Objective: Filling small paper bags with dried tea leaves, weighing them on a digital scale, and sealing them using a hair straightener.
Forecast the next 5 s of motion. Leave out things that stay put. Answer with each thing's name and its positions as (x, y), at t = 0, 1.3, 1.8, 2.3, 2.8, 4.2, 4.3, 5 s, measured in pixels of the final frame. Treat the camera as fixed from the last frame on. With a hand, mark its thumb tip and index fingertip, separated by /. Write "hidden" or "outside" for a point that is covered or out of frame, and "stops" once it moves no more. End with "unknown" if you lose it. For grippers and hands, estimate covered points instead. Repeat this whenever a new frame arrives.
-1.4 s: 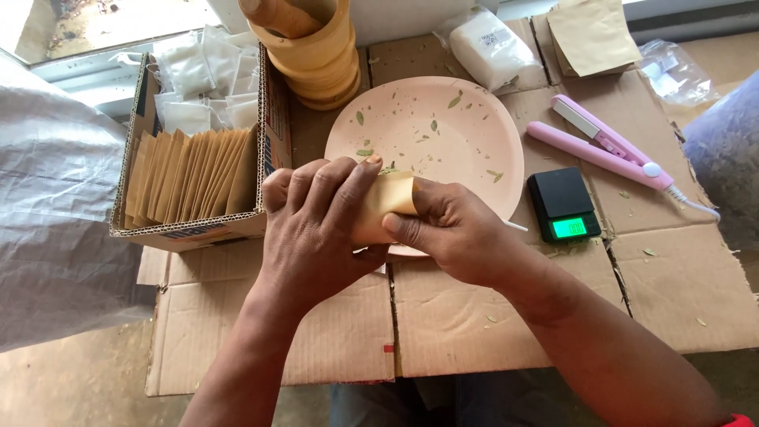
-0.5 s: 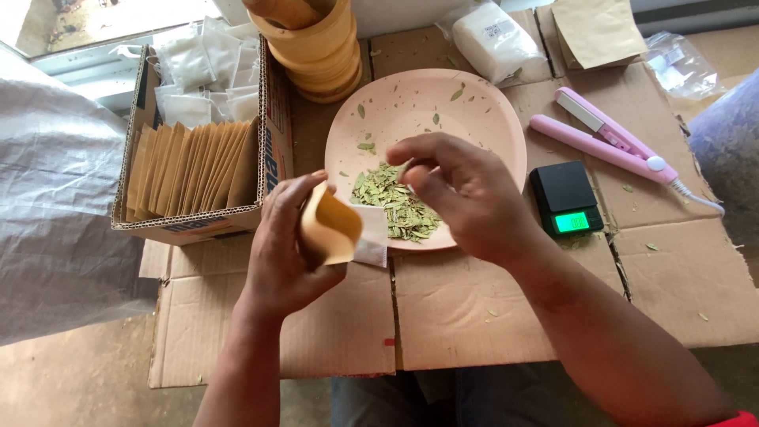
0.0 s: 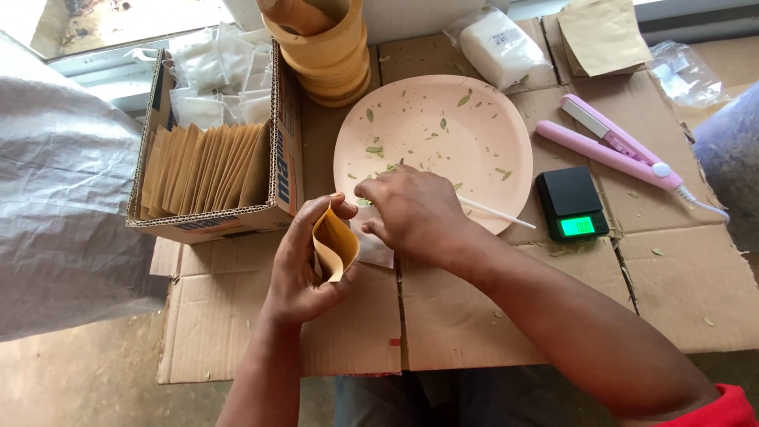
brown paper pouch: (333, 243) (357, 237) (359, 235) (359, 233) stops
white filled tea bag: (371, 241) (401, 198) (399, 198) (399, 199) (394, 199) (382, 201) (383, 201) (384, 213)
left hand: (353, 267)/(337, 194) (366, 270)/(354, 192) (368, 269)/(350, 188) (367, 268)/(347, 187) (370, 265)/(342, 182) (370, 263)/(341, 181) (371, 264)/(342, 181) (373, 267)/(350, 184)
right hand: (362, 228)/(365, 199) (409, 178)/(401, 175) (404, 179)/(399, 174) (388, 204)/(402, 185) (384, 204)/(414, 199) (384, 212)/(397, 190) stops

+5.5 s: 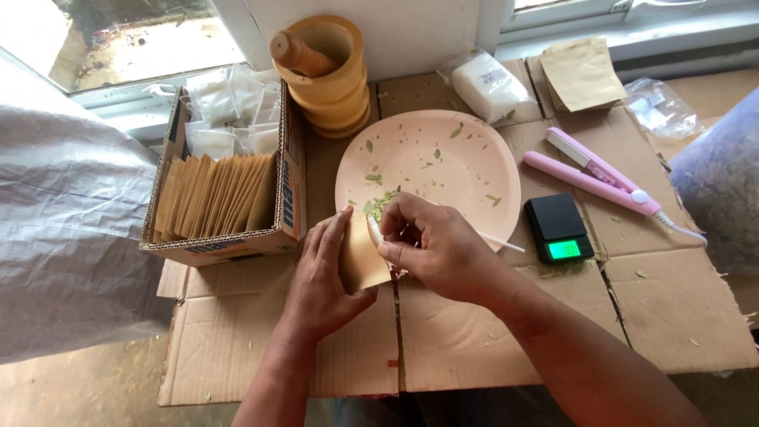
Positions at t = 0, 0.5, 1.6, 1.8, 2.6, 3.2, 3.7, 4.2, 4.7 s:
brown paper pouch: (362, 254) (364, 257) (359, 177) (360, 186) (357, 188) (350, 188) stops
left hand: (371, 288)/(349, 207) (375, 300)/(375, 208) (311, 155)/(339, 135) (313, 162)/(342, 142) (305, 167)/(335, 149) (298, 171)/(324, 154) (290, 176)/(319, 157) stops
right hand: (380, 246)/(382, 236) (383, 250)/(373, 246) (378, 181)/(384, 190) (374, 193)/(394, 202) (382, 206)/(382, 200) (347, 223)/(349, 216) (395, 190)/(375, 194) (380, 214)/(362, 213) (380, 210)/(360, 208)

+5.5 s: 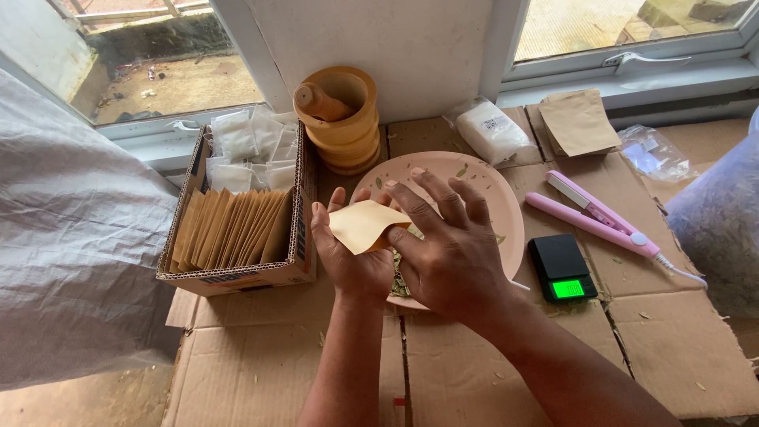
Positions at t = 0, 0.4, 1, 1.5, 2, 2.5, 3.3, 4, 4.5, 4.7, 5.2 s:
brown paper pouch: (365, 224) (365, 225) (369, 226) (367, 225) (369, 226) (368, 225) (386, 214) (426, 211) (419, 242) (416, 258) (410, 254)
left hand: (311, 206)/(340, 193) (311, 208)/(338, 196) (316, 207)/(343, 195) (314, 207)/(342, 195) (318, 207)/(345, 195) (318, 209)/(342, 195) (341, 211)/(344, 187) (397, 229)/(351, 180) (411, 234)/(405, 223) (408, 227)/(408, 223) (385, 218)/(394, 224)
right hand: (403, 240)/(391, 235) (405, 247)/(384, 240) (403, 244)/(394, 242) (406, 243)/(387, 242) (402, 246)/(396, 242) (414, 236)/(395, 235) (420, 204)/(409, 201) (464, 199)/(467, 152) (429, 214)/(431, 167) (421, 224)/(422, 180) (427, 217)/(429, 182)

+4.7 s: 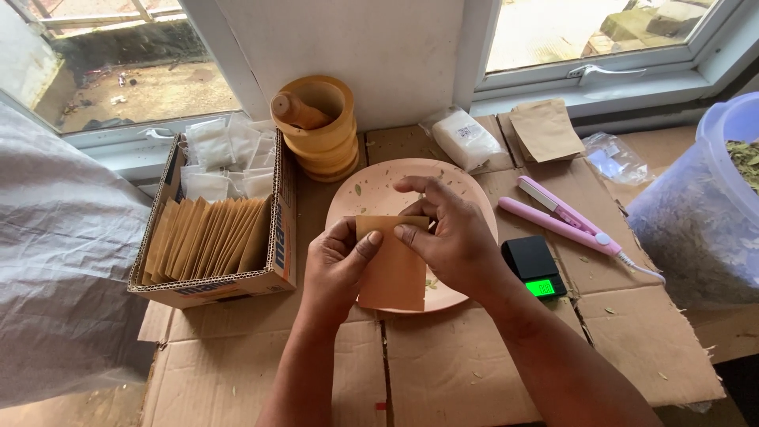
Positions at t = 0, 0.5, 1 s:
brown paper pouch: (393, 262) (387, 259) (377, 251)
left hand: (385, 233)/(385, 228) (362, 224)/(371, 230) (358, 223)/(363, 227)
right hand: (398, 229)/(397, 187) (403, 222)/(405, 188) (430, 204)/(431, 167)

